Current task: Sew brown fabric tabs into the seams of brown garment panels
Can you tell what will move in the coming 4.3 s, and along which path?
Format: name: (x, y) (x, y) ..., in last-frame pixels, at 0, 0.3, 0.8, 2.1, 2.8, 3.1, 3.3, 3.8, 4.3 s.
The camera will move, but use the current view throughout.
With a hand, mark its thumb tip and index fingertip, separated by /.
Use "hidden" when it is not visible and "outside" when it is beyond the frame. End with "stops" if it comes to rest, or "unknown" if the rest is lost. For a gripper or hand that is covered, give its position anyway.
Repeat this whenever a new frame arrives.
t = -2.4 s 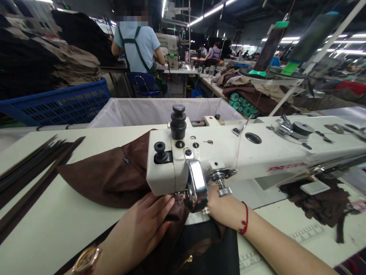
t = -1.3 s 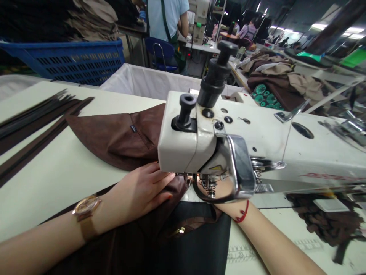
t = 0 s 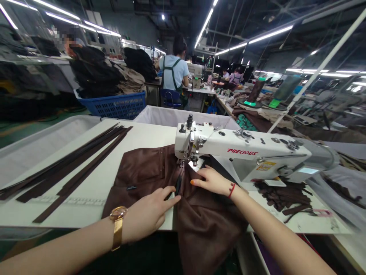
brown garment panel with black lining: (180, 195) (175, 192) (179, 197) (185, 191) (184, 194) (185, 187) (183, 188) (180, 190) (179, 185)
left hand: (160, 210)/(181, 197) (186, 214)/(186, 216) (159, 219)/(173, 208) (168, 199)/(179, 196) (171, 219)/(180, 213) unknown
right hand: (191, 182)/(197, 182) (195, 178)/(200, 178) (180, 205)/(179, 188) (187, 223)/(179, 208) (187, 215)/(181, 201) (184, 213)/(181, 201) (185, 213)/(179, 198) (185, 211)/(179, 197) (185, 195)/(180, 185)

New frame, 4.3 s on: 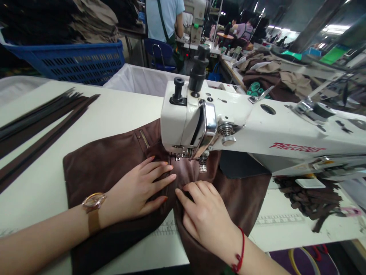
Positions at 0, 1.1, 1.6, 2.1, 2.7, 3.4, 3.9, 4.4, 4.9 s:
brown garment panel with black lining: (174, 191) (171, 171) (167, 183) (173, 192) (162, 201) (162, 201) (162, 200) (161, 197) (159, 192)
right hand: (185, 208)/(176, 191) (242, 194)/(222, 185) (231, 241)/(226, 237) (197, 245)/(185, 229) (187, 271)/(180, 253) outside/(180, 260) outside/(176, 269) outside/(175, 268) outside/(172, 268)

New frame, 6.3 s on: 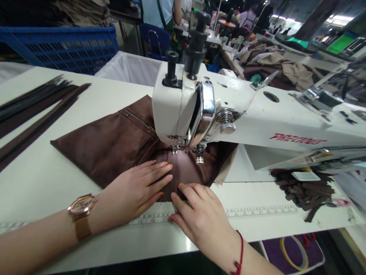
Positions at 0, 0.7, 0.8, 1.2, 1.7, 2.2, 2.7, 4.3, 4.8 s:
brown garment panel with black lining: (146, 149) (136, 132) (136, 129) (135, 122) (136, 119) (139, 117) (138, 115) hidden (86, 170)
left hand: (160, 191)/(173, 178) (160, 179)/(174, 166) (160, 176)/(175, 163) (158, 169)/(172, 159) (158, 167)/(172, 158) (159, 162)/(172, 156) (158, 162)/(172, 159) unknown
right hand: (171, 218)/(172, 195) (175, 183)/(175, 168) (176, 179)/(176, 165) (181, 170)/(180, 161) (180, 169)/(179, 161) (180, 166)/(180, 161) (180, 166)/(179, 158) (220, 207)/(217, 192) unknown

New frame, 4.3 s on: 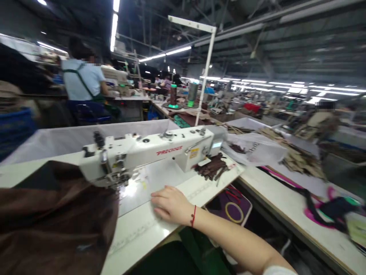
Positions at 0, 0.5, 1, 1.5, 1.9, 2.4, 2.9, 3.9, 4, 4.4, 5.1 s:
brown garment panel with black lining: hidden (6, 262) (6, 262) (6, 262) (6, 262) (6, 262) (6, 262) (6, 262) (6, 262) (6, 262) outside
small brown fabric tab: hidden hidden (199, 200) outside (72, 257) (68, 259) (89, 235) (116, 197) (114, 196) (86, 214) (90, 215)

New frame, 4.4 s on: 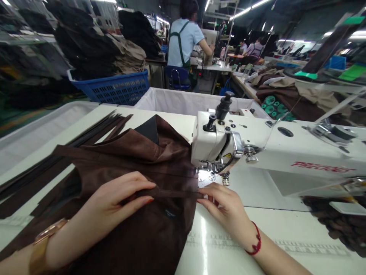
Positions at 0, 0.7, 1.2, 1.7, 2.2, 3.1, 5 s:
brown garment panel with black lining: (126, 187) (121, 190) (129, 176) (133, 173) (134, 174) (135, 174) (133, 237)
small brown fabric tab: (177, 194) (182, 201) (193, 180) (194, 176) (194, 176) (197, 176) hidden
left hand: (149, 198)/(155, 187) (173, 200)/(180, 188) (191, 174)/(192, 175) (192, 174)/(193, 174) (191, 175)/(192, 173) (189, 183)/(197, 178) (92, 238)/(99, 201)
right hand: (200, 200)/(198, 193) (192, 198)/(194, 214) (196, 196)/(197, 190) (196, 196)/(196, 185) (196, 196)/(198, 191) (203, 191)/(202, 187) (173, 222)/(154, 213)

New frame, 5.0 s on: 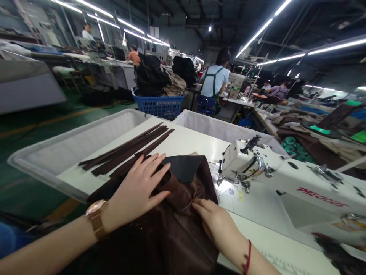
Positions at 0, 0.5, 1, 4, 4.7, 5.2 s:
brown garment panel with black lining: (166, 218) (165, 229) outside (262, 261) (261, 257) (248, 233)
left hand: (168, 196)/(174, 177) (165, 206)/(170, 196) unknown
right hand: (204, 211)/(191, 200) (192, 154)/(182, 156) (250, 186)/(232, 177) (220, 217)/(219, 194) (219, 213)/(219, 192) (222, 210)/(219, 190)

